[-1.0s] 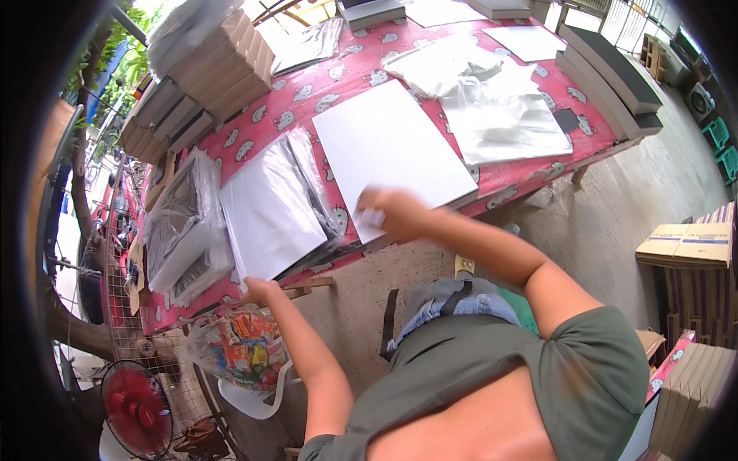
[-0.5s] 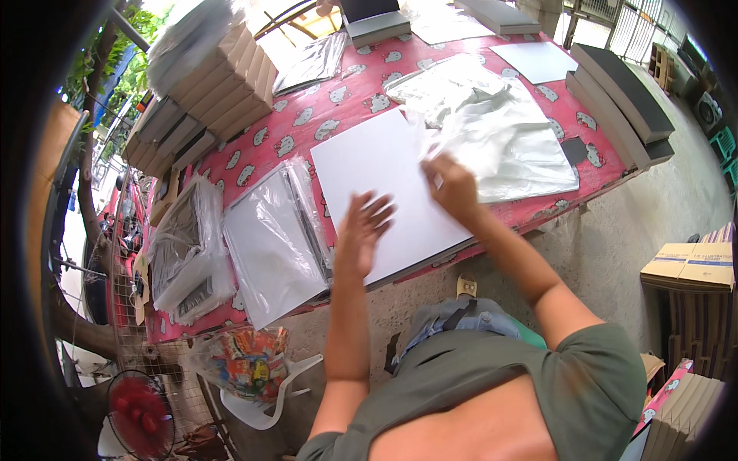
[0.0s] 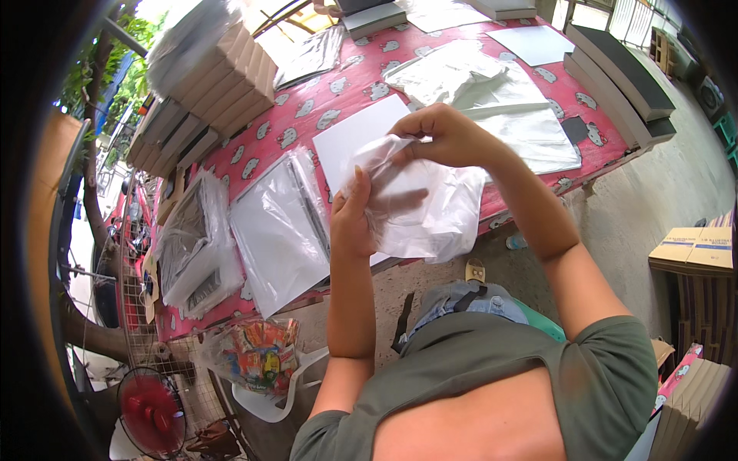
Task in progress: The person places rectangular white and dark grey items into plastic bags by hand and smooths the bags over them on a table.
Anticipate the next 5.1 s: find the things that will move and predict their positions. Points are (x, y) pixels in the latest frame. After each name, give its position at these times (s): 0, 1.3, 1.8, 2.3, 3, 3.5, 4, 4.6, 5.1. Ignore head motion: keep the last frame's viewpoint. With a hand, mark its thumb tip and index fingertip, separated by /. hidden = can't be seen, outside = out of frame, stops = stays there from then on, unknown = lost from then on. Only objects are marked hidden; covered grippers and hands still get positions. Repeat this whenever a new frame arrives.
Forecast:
translucent plastic bag: (424, 205) (396, 312) (356, 319) (368, 331) (302, 394) outside (320, 426) outside (354, 429)
left hand: (359, 173)/(387, 155) (291, 274)/(295, 270) (253, 289)/(271, 290) (303, 315)/(315, 312) (283, 415)/(280, 409) outside (270, 446)/(273, 443) outside (348, 455)/(348, 455)
right hand: (401, 158)/(391, 134) (477, 173)/(480, 163) (431, 168)/(435, 166) (462, 289)/(454, 282) (301, 321)/(307, 313) (240, 423)/(244, 419) (270, 343)/(271, 340) (257, 410)/(259, 408) (296, 382)/(295, 380)

